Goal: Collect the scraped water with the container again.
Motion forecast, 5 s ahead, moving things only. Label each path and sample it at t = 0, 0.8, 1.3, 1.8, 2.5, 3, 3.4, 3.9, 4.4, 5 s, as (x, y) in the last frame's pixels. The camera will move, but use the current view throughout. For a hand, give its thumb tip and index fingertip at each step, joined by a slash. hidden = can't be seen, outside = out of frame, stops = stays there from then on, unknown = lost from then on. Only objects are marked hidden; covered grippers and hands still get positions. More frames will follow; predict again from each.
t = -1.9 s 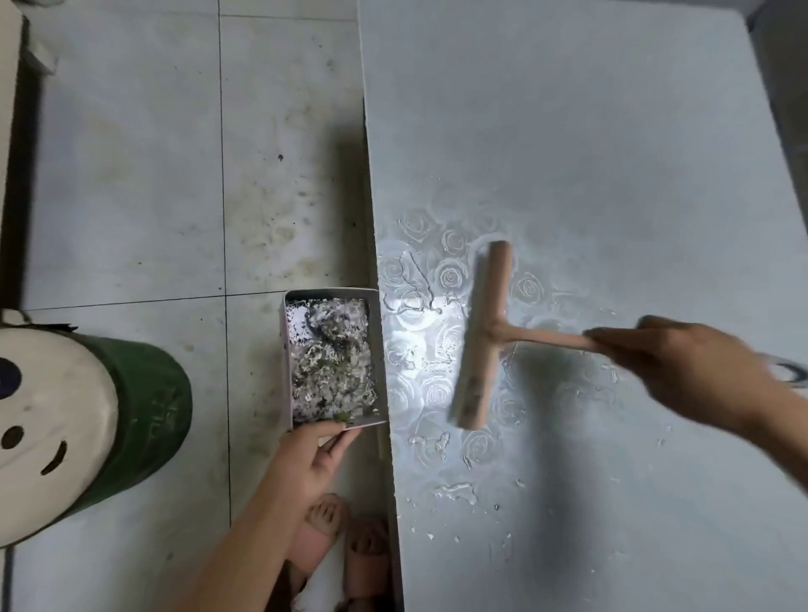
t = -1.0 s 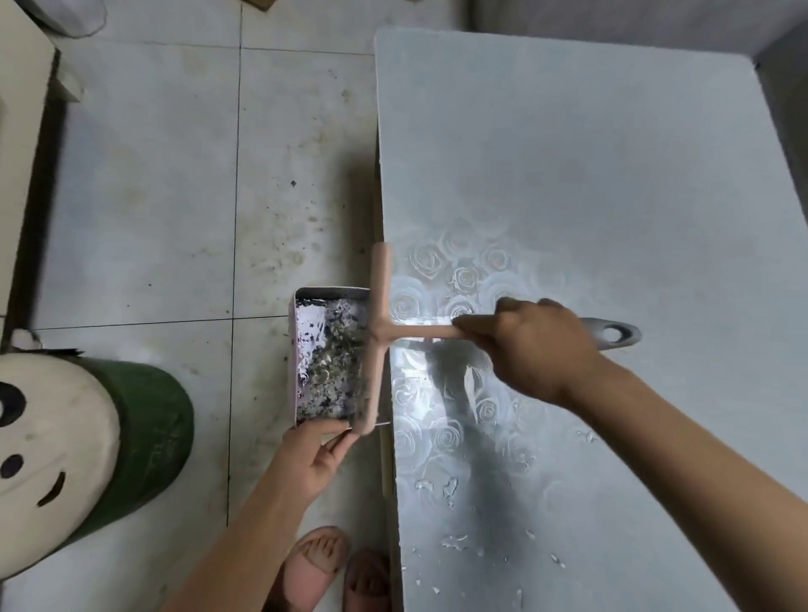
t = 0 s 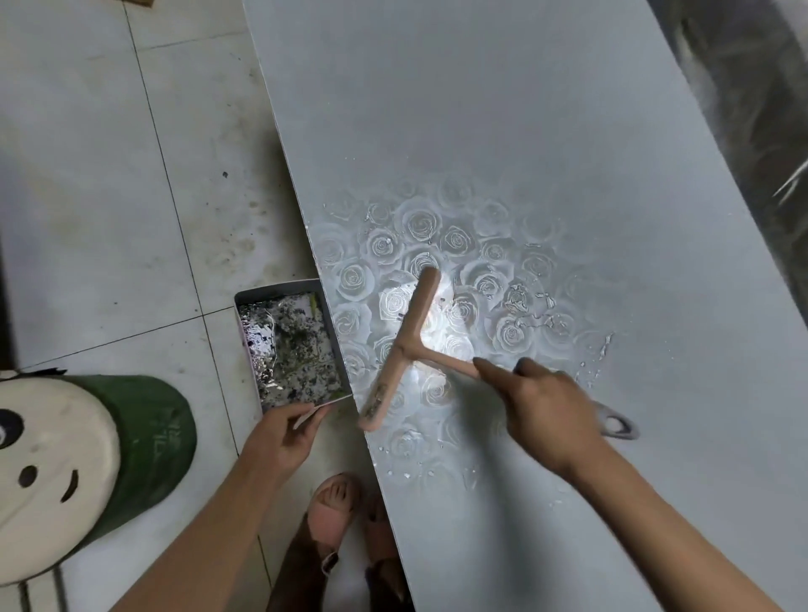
pink squeegee: (423, 353) (430, 321) (432, 271) (395, 241) (304, 195) (368, 213) (595, 398) (531, 343) (501, 310) (403, 262)
lilac rectangular container with debris: (293, 347) (292, 346) (290, 333) (275, 274) (260, 248) (269, 264) (274, 291) (282, 311) (281, 310) (277, 294)
left hand: (312, 408)/(317, 396) (313, 405)/(309, 388) (304, 389)/(304, 373) (291, 330)/(291, 316) (284, 305)/(283, 282) (291, 323)/(285, 307) (293, 351)/(297, 343) (299, 369)/(311, 361) (300, 368)/(309, 360) (306, 347)/(302, 342)
right hand: (506, 389)/(469, 347) (517, 334)/(473, 309) (528, 295)/(497, 270) (470, 262)/(435, 235) (391, 180)/(347, 164) (436, 259)/(417, 223) (677, 506)/(659, 456) (608, 405)/(589, 372) (572, 341)/(547, 319) (480, 263)/(444, 243)

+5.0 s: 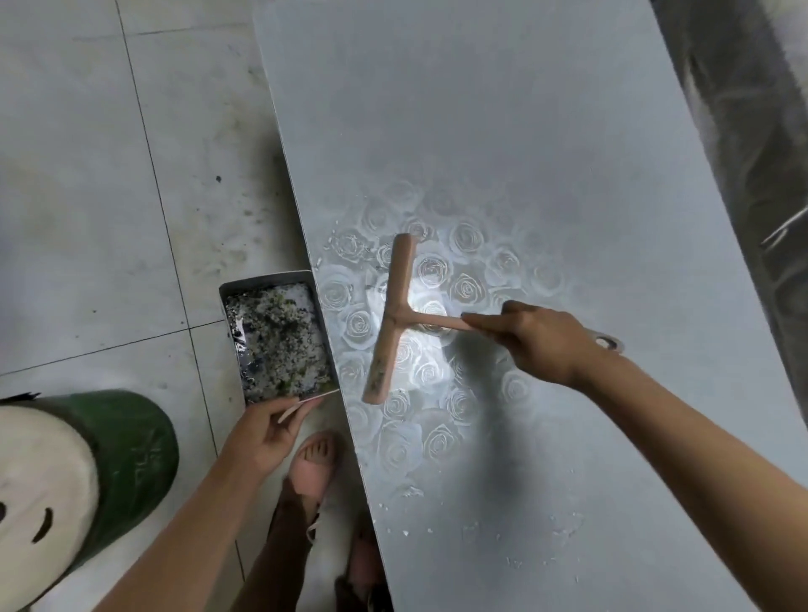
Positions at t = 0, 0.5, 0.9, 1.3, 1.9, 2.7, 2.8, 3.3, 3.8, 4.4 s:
pink squeegee: (415, 318) (343, 302) (423, 290) (567, 486) outside (589, 569) (551, 545) (476, 494) (367, 513) (38, 568)
lilac rectangular container with debris: (279, 338) (274, 328) (273, 322) (280, 359) (311, 501) (319, 518) (318, 517) (315, 507) (299, 497) outside
left hand: (307, 395)/(302, 388) (297, 399)/(296, 386) (294, 396)/(300, 381) (300, 432)/(304, 420) (346, 555)/(338, 528) (336, 563)/(344, 551) (337, 564)/(343, 551) (333, 557)/(340, 538) (323, 544)/(319, 534) outside
right hand: (494, 326)/(458, 303) (427, 307)/(381, 283) (517, 332)/(482, 299) outside/(650, 552) outside outside/(642, 594) outside/(604, 570) (554, 502)/(516, 478) (486, 557)/(431, 524) outside

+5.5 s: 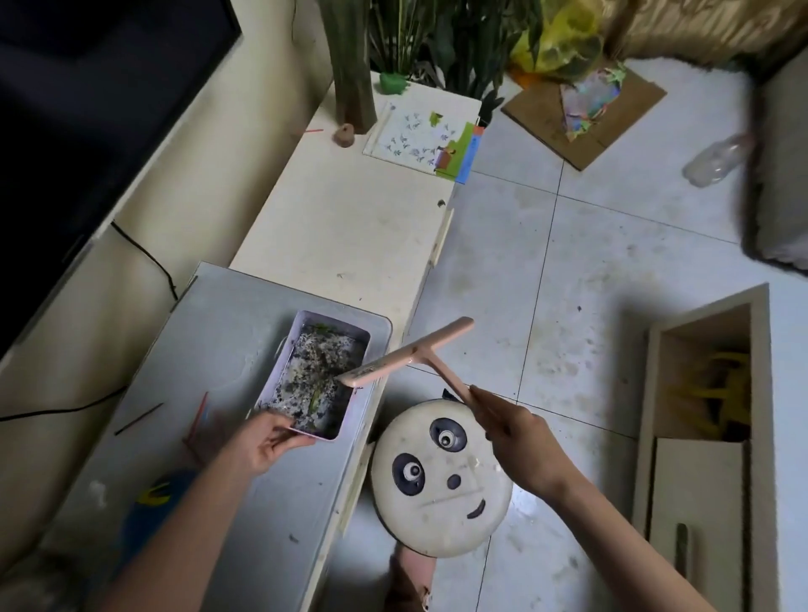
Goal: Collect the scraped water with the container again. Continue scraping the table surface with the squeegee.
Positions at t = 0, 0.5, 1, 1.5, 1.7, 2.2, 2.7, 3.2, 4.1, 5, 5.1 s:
pink squeegee: (429, 357) (457, 335) (738, 358) outside outside outside outside outside outside outside outside
lilac rectangular container with debris: (313, 376) (309, 376) (375, 400) hidden hidden hidden hidden hidden hidden hidden hidden
left hand: (291, 430)/(298, 424) (318, 418)/(299, 405) (582, 394)/(593, 413) outside outside outside (782, 268)/(784, 263) (773, 280)/(773, 270) (796, 303)/(800, 292) outside outside
right hand: (487, 417)/(472, 401) (515, 401)/(512, 396) outside/(790, 422) outside outside outside outside outside outside outside outside

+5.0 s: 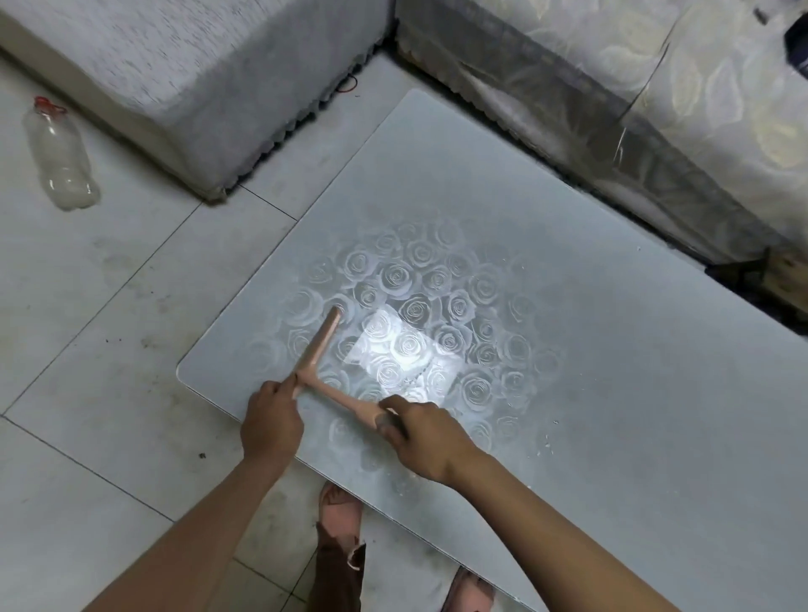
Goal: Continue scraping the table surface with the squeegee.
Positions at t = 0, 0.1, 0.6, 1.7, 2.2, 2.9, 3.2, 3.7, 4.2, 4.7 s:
pink squeegee: (317, 384) (360, 393) (497, 456) (429, 474) (470, 500) (501, 500) (543, 505) (506, 438) (329, 217) (327, 215)
left hand: (294, 401)/(295, 374) (327, 410)/(331, 381) (454, 461)/(455, 441) (386, 495)/(379, 478) (420, 515)/(414, 503) (463, 513)/(456, 508) (514, 522)/(501, 520) (467, 454)/(453, 445) (274, 312)/(256, 282) (265, 313)/(228, 281)
right hand: (386, 416)/(384, 404) (429, 429)/(423, 420) (574, 507)/(562, 502) (505, 516)/(480, 504) (557, 558)/(523, 546) (593, 552)/(584, 562) (641, 551)/(613, 544) (591, 500)/(569, 465) (372, 215)/(359, 217) (359, 201)/(337, 206)

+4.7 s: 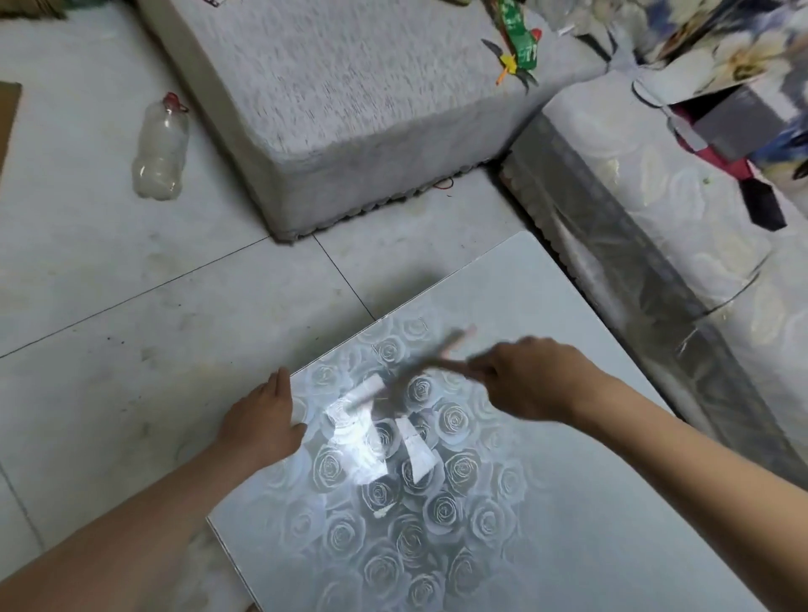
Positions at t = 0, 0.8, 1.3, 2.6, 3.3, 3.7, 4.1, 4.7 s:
pink squeegee: (436, 363) (364, 366) (338, 417) (376, 610) (450, 594) outside (584, 473) (578, 406)
left hand: (305, 413)/(280, 359) (236, 438)/(237, 400) (178, 530)/(192, 467) (180, 521)/(201, 468) (275, 551)/(291, 495) (336, 569)/(345, 516) (392, 489)/(399, 443) (403, 345)/(414, 310)
right hand: (481, 369)/(448, 355) (410, 375)/(358, 351) (401, 443)/(343, 401) outside/(383, 579) (509, 590)/(456, 551) outside (634, 503)/(611, 469) (629, 438)/(596, 420)

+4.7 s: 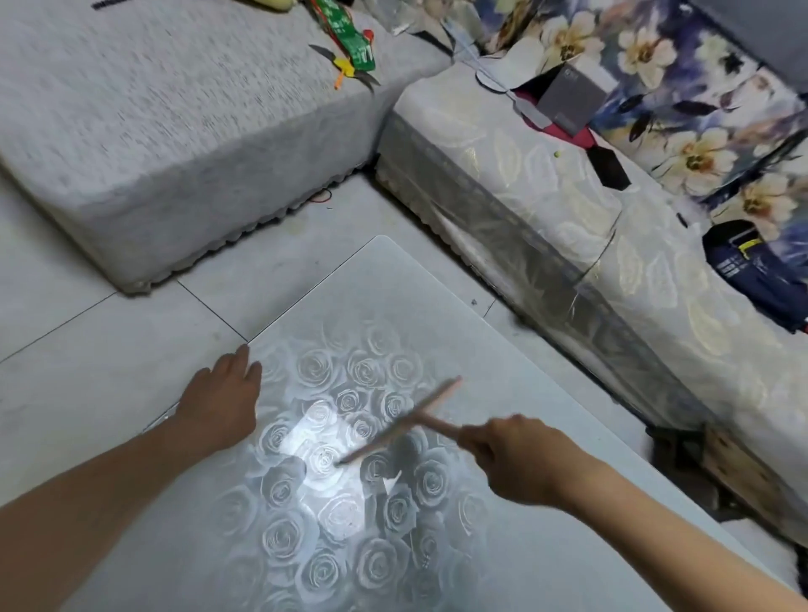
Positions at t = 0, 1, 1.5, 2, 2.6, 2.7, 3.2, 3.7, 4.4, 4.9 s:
pink squeegee: (425, 420) (344, 299) (496, 330) (566, 437) (645, 434) (646, 445) (645, 444) (591, 485) (448, 503) outside
left hand: (245, 394)/(256, 349) (258, 351)/(267, 313) (352, 386)/(378, 347) (385, 428)/(399, 389) (404, 425)/(394, 399) (405, 426)/(393, 401) (450, 433)/(452, 410) (438, 465)/(453, 432) (424, 483)/(426, 451) (472, 596)/(503, 559)
right hand: (476, 444)/(446, 431) (411, 325)/(387, 309) (537, 354)/(511, 340) (607, 465)/(569, 420) (681, 469)/(653, 461) (677, 468)/(659, 475) (644, 447)/(678, 477) (629, 527)/(585, 469) (496, 571)/(479, 515) outside

